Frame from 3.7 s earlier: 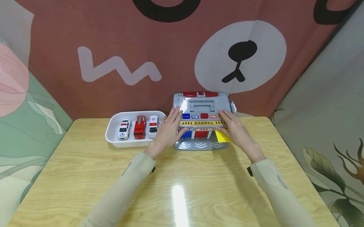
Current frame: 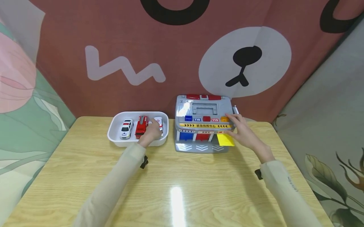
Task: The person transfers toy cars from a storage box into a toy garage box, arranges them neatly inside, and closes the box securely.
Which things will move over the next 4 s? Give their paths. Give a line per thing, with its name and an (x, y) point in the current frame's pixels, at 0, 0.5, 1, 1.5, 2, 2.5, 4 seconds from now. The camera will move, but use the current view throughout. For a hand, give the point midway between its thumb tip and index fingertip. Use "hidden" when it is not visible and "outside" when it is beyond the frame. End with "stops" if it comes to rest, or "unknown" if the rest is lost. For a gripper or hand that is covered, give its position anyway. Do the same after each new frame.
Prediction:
white toy ambulance: (159, 125) (160, 125) (161, 125) (160, 126) (161, 124) (162, 133) (191, 154)
left hand: (157, 125) (157, 126) (161, 130) (159, 131) (158, 128) (160, 137) (189, 161)

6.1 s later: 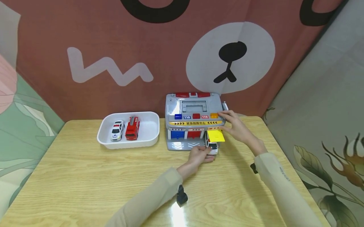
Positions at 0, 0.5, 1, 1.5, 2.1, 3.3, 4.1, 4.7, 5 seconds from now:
left hand: (211, 149) (212, 146) (211, 143) (210, 134) (211, 132) (176, 119) stops
right hand: (220, 120) (220, 121) (220, 121) (220, 121) (220, 121) (220, 120) (215, 120) (209, 123) (209, 122)

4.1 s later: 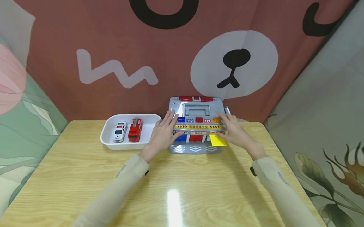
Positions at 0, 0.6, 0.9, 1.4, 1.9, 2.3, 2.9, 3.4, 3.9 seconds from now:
yellow toy garage door: (218, 140) (214, 142) (211, 140) (210, 138) stops
right hand: (218, 124) (212, 127) (211, 126) (211, 125) (211, 125) (211, 125) (209, 127) (211, 123) (202, 123)

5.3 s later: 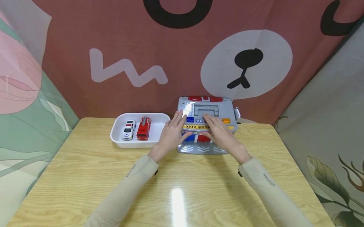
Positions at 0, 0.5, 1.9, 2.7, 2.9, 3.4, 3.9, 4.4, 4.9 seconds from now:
left hand: (191, 124) (191, 124) (191, 124) (190, 125) (188, 124) (168, 120) (149, 118) (144, 128) (148, 132)
right hand: (204, 125) (204, 126) (217, 124) (220, 127) stops

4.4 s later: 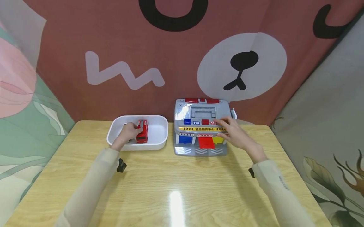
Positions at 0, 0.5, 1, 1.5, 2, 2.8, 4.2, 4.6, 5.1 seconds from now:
red toy fire truck: (142, 131) (146, 132) (147, 131) (148, 130) (148, 125) (160, 138) (180, 156) (187, 156) (199, 155)
left hand: (141, 131) (145, 134) (147, 133) (146, 128) (147, 125) (159, 141) (181, 159) (189, 160) (200, 160)

